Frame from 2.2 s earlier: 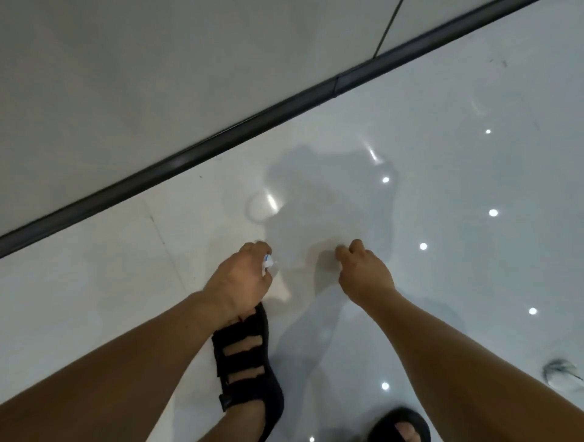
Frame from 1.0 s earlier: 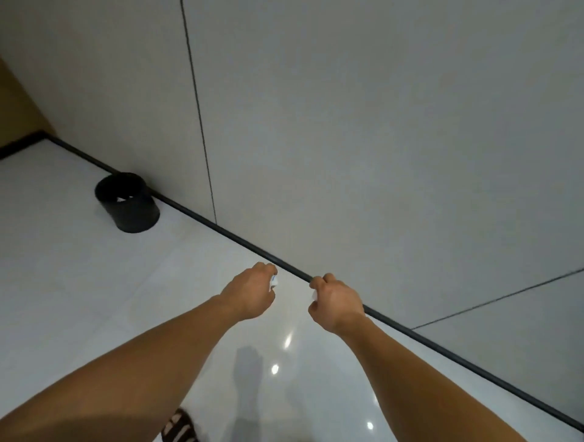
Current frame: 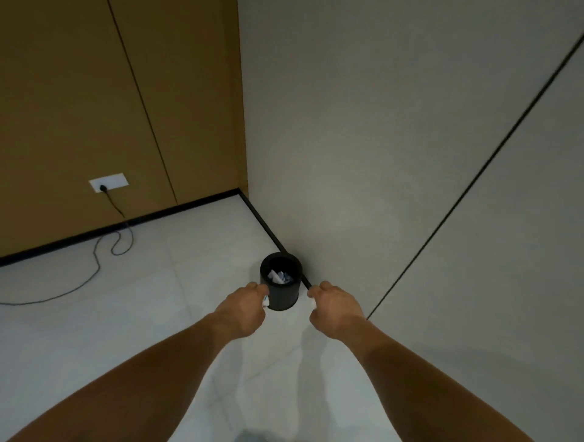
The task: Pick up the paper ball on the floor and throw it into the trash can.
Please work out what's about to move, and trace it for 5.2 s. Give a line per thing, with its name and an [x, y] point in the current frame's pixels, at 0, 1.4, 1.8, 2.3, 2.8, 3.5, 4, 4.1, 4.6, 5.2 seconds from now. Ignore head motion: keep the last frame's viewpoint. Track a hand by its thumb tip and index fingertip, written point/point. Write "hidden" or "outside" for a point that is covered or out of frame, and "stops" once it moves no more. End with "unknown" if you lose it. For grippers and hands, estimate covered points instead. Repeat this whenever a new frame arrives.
white crumpled paper ball with bluish print: [266, 300] [280, 251] [282, 256] hidden hidden hidden hidden hidden hidden hidden
small white paper ball: [313, 303] [288, 253] hidden hidden hidden hidden hidden hidden hidden hidden
left hand: [259, 306]/[265, 294] [278, 251]/[282, 247] [275, 266]/[281, 256] [285, 223]/[293, 218] [308, 229]/[329, 225] outside outside unknown
right hand: [317, 310]/[310, 290] [286, 254]/[290, 251] [280, 267]/[289, 261] [291, 232]/[304, 229] [311, 241]/[334, 245] outside unknown

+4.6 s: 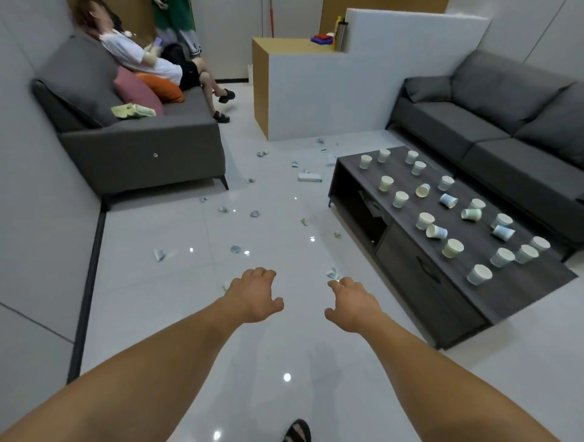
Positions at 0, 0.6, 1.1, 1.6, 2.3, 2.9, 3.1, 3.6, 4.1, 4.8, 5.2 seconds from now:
crumpled blue and white paper cup: [332, 273] [332, 273] [332, 273] [332, 273] [331, 274] [318, 224] [315, 220] [314, 237] [300, 215] [269, 166] [267, 189]
small green and white paper ball: [337, 235] [337, 235] [337, 235] [337, 235] [337, 235] [337, 235] [337, 235] [333, 237] [312, 213] [284, 154] [267, 169]
left hand: [282, 297]/[272, 270] [321, 206]/[316, 195] [332, 178]/[326, 173] [337, 202]/[330, 199] [326, 262]/[322, 259] [317, 224]/[316, 223] [313, 220]/[312, 220] [313, 237]/[312, 236] [299, 216]/[297, 215] [272, 167]/[264, 165] [275, 189]/[262, 189]
right hand: [327, 308]/[331, 281] [359, 222]/[363, 208] [358, 188]/[358, 180] [349, 207]/[347, 203] [334, 270]/[334, 270] [326, 221]/[324, 220] [331, 219]/[329, 216] [335, 237]/[331, 233] [314, 213]/[309, 211] [289, 154]/[278, 154] [273, 169]/[258, 171]

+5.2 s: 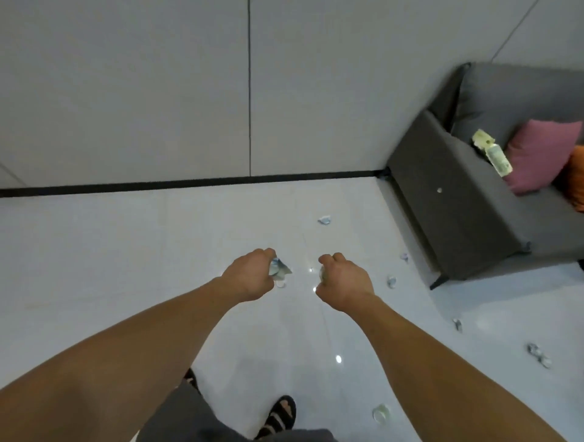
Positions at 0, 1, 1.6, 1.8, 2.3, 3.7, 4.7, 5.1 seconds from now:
crumpled blue and white paper cup: [278, 268] outside outside outside outside outside hidden hidden
small green and white paper ball: [321, 272] outside outside outside outside outside hidden hidden
left hand: [269, 277]/[275, 259] outside outside outside outside outside outside outside
right hand: [324, 282]/[322, 258] outside outside outside outside outside outside outside

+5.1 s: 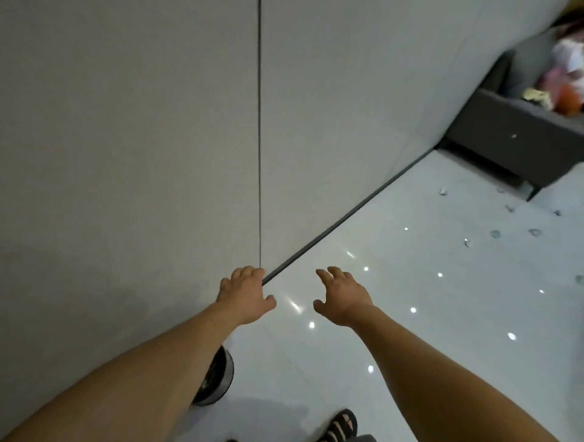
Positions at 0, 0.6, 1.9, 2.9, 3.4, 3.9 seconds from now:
crushed whitish paper cup: [467, 242] [467, 242] [467, 242] [467, 242] [471, 244] [491, 223]
left hand: [275, 294]/[262, 267] [487, 272]/[478, 247] [582, 168]/[574, 159] [525, 177]/[518, 175] [477, 227]/[472, 224] [494, 219]/[492, 219]
right hand: [315, 299]/[319, 266] [546, 312]/[556, 290] outside [534, 192]/[535, 192] [476, 243]/[473, 240] [493, 222]/[493, 221]

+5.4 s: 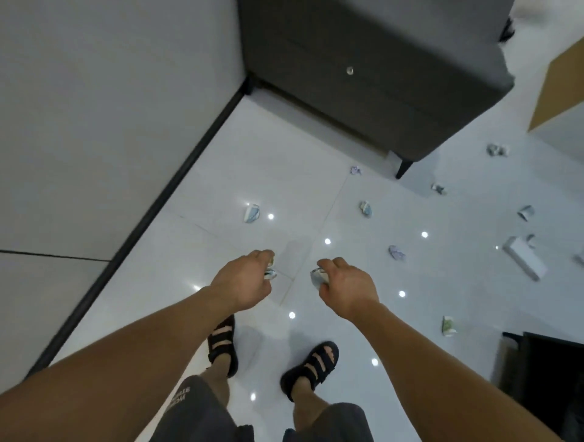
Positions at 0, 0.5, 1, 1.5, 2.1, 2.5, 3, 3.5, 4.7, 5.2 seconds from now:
crushed whitish paper cup: [270, 271] [169, 340] outside hidden hidden hidden hidden hidden hidden hidden
crumpled light blue paper cup: [318, 277] [251, 300] outside hidden hidden hidden hidden hidden hidden hidden
left hand: [267, 277]/[273, 255] [172, 354]/[159, 313] outside unknown
right hand: [322, 280]/[318, 257] [255, 307]/[238, 273] outside unknown

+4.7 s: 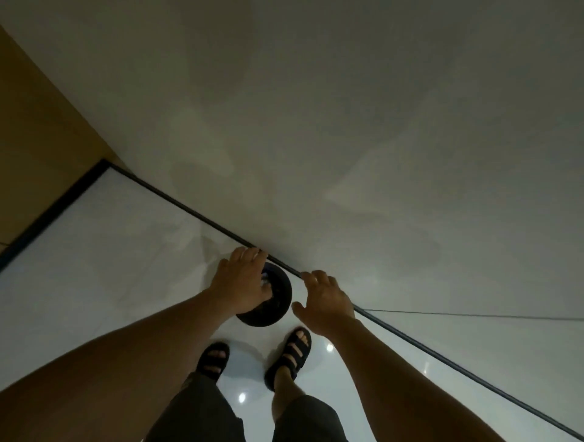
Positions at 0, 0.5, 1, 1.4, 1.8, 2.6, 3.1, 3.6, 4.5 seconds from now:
left hand: [271, 282]/[265, 247] [383, 393]/[401, 331] outside outside outside outside outside outside outside
right hand: [293, 301]/[302, 270] [423, 438]/[466, 397] outside outside outside outside outside outside outside

